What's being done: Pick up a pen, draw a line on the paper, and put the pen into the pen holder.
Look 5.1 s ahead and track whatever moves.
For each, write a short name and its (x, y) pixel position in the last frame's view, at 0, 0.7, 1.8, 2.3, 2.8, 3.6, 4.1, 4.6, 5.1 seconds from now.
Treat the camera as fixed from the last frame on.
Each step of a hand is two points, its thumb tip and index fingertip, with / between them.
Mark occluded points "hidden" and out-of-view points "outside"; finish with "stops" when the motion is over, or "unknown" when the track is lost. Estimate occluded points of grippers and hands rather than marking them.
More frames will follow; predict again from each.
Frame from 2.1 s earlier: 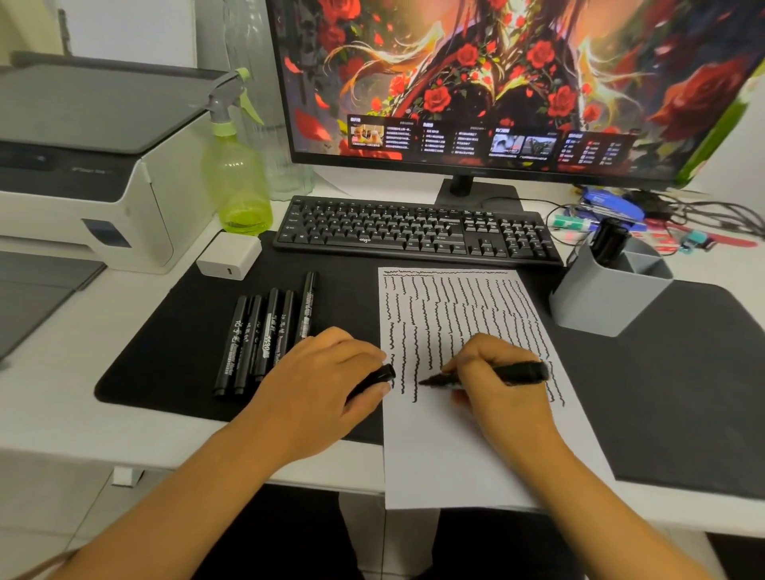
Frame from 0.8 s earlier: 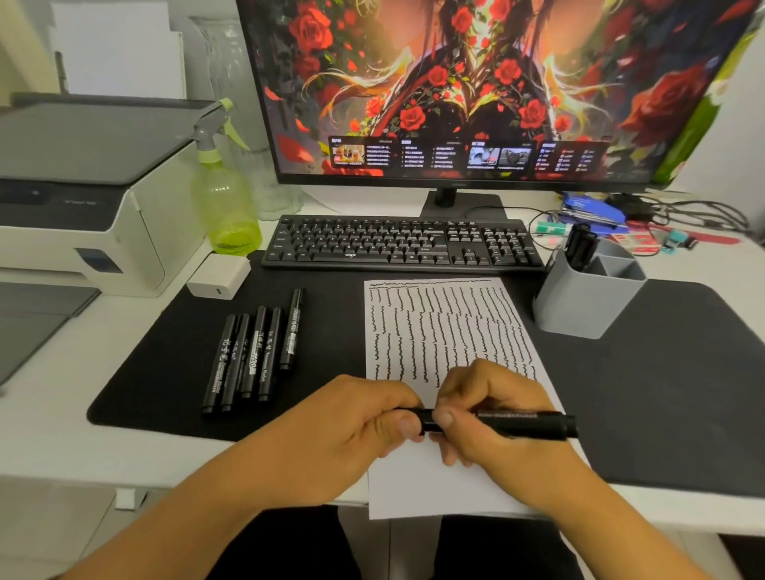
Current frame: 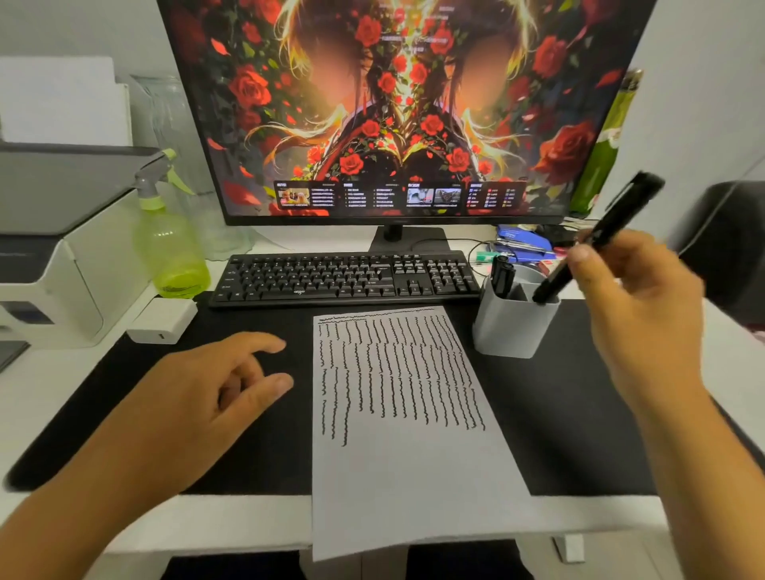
black marker pen: (598, 238) (531, 265) (522, 284) stops
black marker pen: (233, 362) (233, 362) (240, 363) (327, 369) (320, 414) (549, 394) (406, 402) (394, 406) (397, 409)
left hand: (287, 387)/(295, 339) (238, 391)/(234, 369) (270, 387)/(240, 391) (352, 422)/(321, 437) (315, 407)/(319, 369) (205, 440)/(197, 485) (311, 453)/(309, 437) stops
right hand: (576, 248)/(573, 240) (523, 275)/(524, 275) (541, 316)/(534, 306) (338, 375)/(324, 404) (356, 418)/(336, 438) (517, 357)/(519, 386) (382, 384)/(374, 400) (374, 393)/(366, 404) (377, 400)/(369, 415)

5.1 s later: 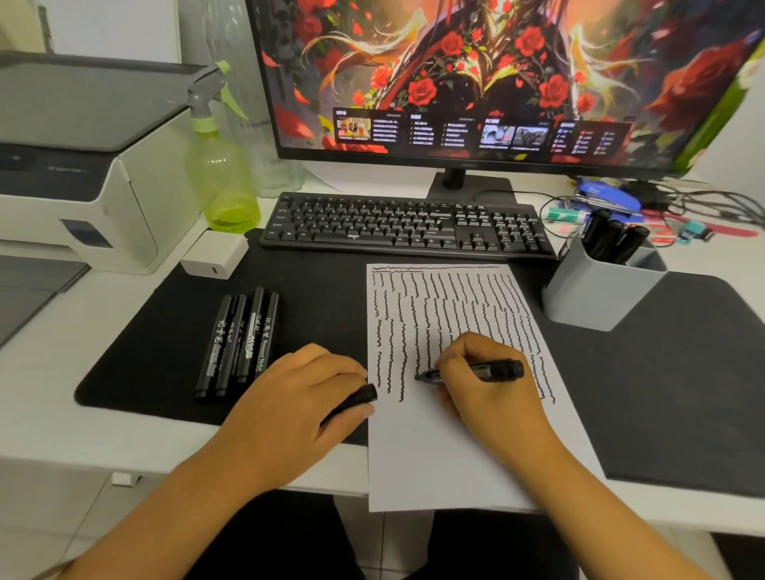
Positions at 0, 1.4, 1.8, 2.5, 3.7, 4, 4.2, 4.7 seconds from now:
black marker pen: (473, 372) (544, 378) (532, 396) (471, 403) (641, 203) (624, 236) hidden hidden
black marker pen: (267, 335) (267, 335) (267, 335) (267, 335) (267, 335) (267, 335) (267, 335) (301, 314)
left hand: (370, 405)/(367, 383) (390, 396)/(383, 369) (421, 411)/(415, 378) (401, 404)/(419, 396) (296, 329)/(280, 293) (305, 336)/(280, 295) (303, 337)/(278, 298) (315, 329)/(291, 312)
right hand: (444, 359)/(434, 374) (515, 354)/(491, 377) (497, 367)/(472, 394) (536, 450)/(491, 402) (625, 206)/(636, 210) (624, 208)/(642, 263) (659, 200)/(649, 210) (487, 335)/(462, 330)

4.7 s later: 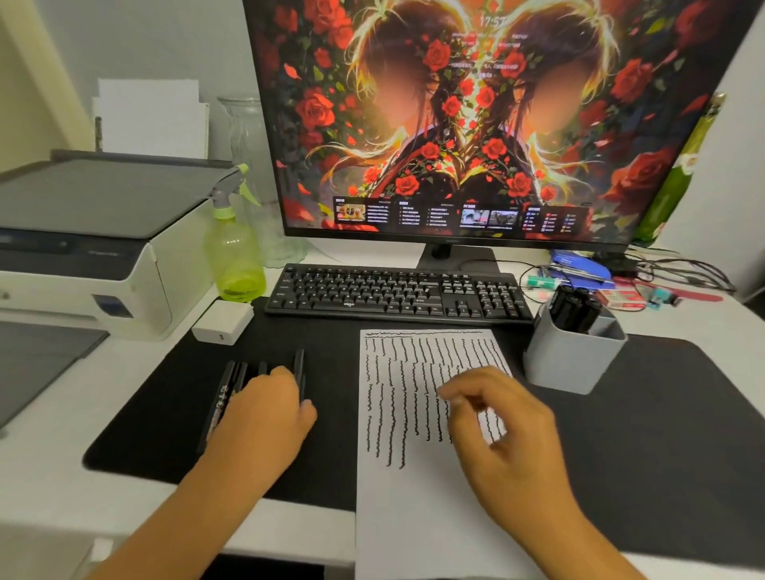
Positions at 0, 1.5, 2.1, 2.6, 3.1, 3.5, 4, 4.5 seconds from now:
black marker pen: (298, 380) (656, 446) (469, 438) (459, 435) (461, 443) (462, 451) (494, 444) (488, 463)
left hand: (310, 393)/(288, 378) (303, 468)/(279, 522) (370, 472)/(360, 455) (368, 472)/(360, 455) (370, 471)/(358, 454) (368, 471)/(357, 453) (370, 471)/(360, 453) (395, 475)/(382, 441)
right hand: (458, 402)/(437, 398) (636, 417)/(665, 459) (440, 417)/(434, 429) (432, 418)/(430, 435) (436, 431)/(432, 450) (435, 438)/(434, 459) (472, 421)/(462, 444) (461, 432)/(443, 459)

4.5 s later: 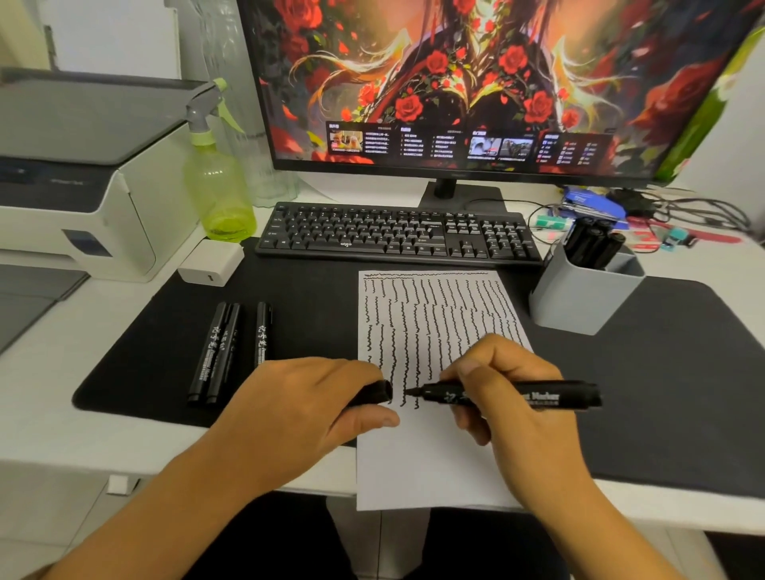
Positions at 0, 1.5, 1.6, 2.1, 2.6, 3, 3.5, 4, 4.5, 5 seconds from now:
black marker pen: (504, 395) (462, 380) (480, 361) (684, 208) (620, 246) (621, 251) hidden hidden hidden hidden
black marker pen: (262, 334) (262, 334) (262, 334) (262, 334) (262, 334) (262, 334) (268, 328) (410, 354) (430, 382) (504, 506)
left hand: (398, 409)/(384, 378) (435, 419)/(448, 363) (483, 408)/(510, 305) (316, 344)/(321, 285) (274, 366)/(271, 318) (283, 365)/(273, 354) (290, 352)/(269, 346) (443, 437)/(408, 354) (383, 413)/(383, 388) outside/(382, 503)
right hand: (470, 366)/(449, 394) (448, 407)/(428, 351) (472, 387)/(454, 350) (673, 210)/(680, 201) (615, 262)/(613, 262) (610, 268)/(617, 271) (665, 279)/(652, 278) (399, 354)/(391, 387) (461, 391)/(439, 367) (484, 442)/(509, 473)

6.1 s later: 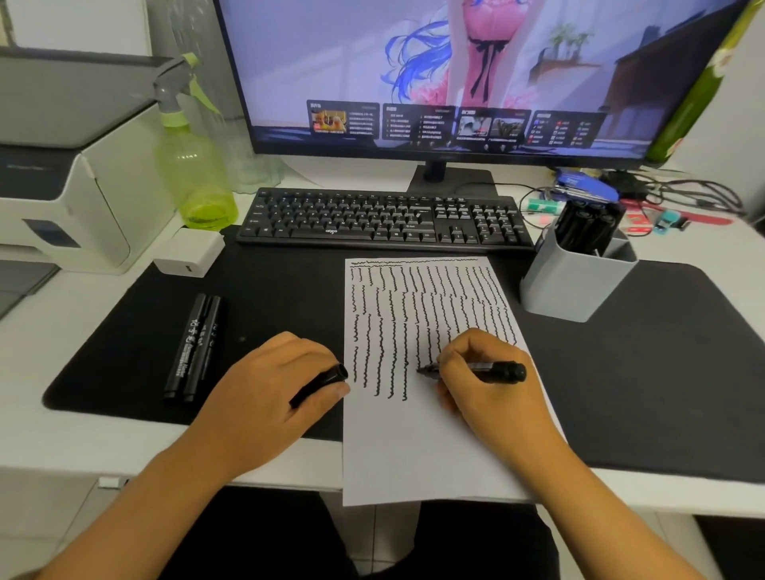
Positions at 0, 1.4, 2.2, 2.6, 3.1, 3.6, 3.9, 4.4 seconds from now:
black marker pen: (475, 372) (512, 380) hidden hidden (484, 336) (684, 192) (631, 223) (641, 240)
black marker pen: (202, 348) (202, 348) (202, 348) (202, 348) (202, 348) (202, 348) (202, 348) (215, 304)
right hand: (445, 356)/(437, 367) (483, 359)/(467, 380) unknown

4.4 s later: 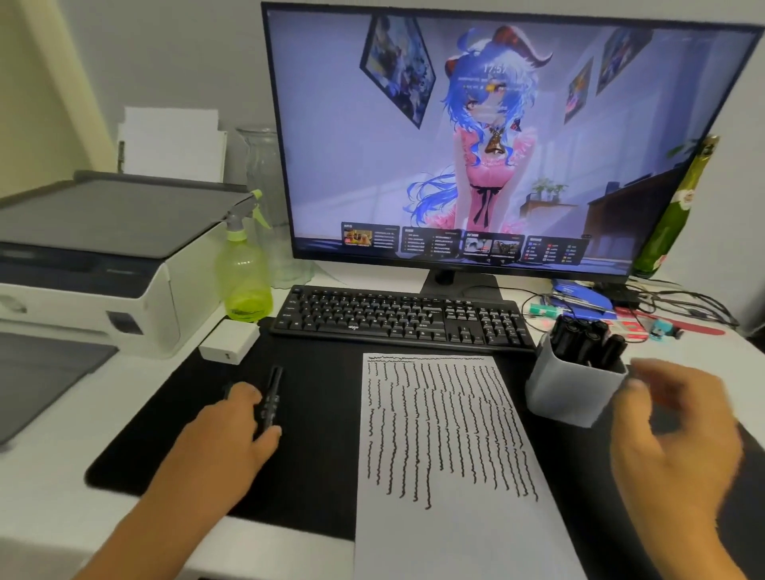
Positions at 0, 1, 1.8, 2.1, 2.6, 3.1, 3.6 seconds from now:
black marker pen: (269, 402) (429, 442) (570, 427) (500, 472) (493, 470) (498, 483) (509, 486)
left hand: (285, 425)/(268, 394) (383, 452)/(386, 431) (333, 457)/(331, 462) (371, 481)/(367, 472) (370, 493)/(365, 480) (370, 500)/(364, 482) (371, 501)/(365, 482)
right hand: (629, 386)/(627, 365) (455, 459)/(444, 432) (539, 407)/(524, 405) (464, 449)/(463, 469) (462, 452)/(459, 472) (463, 468)/(462, 491) (476, 467)/(473, 493)

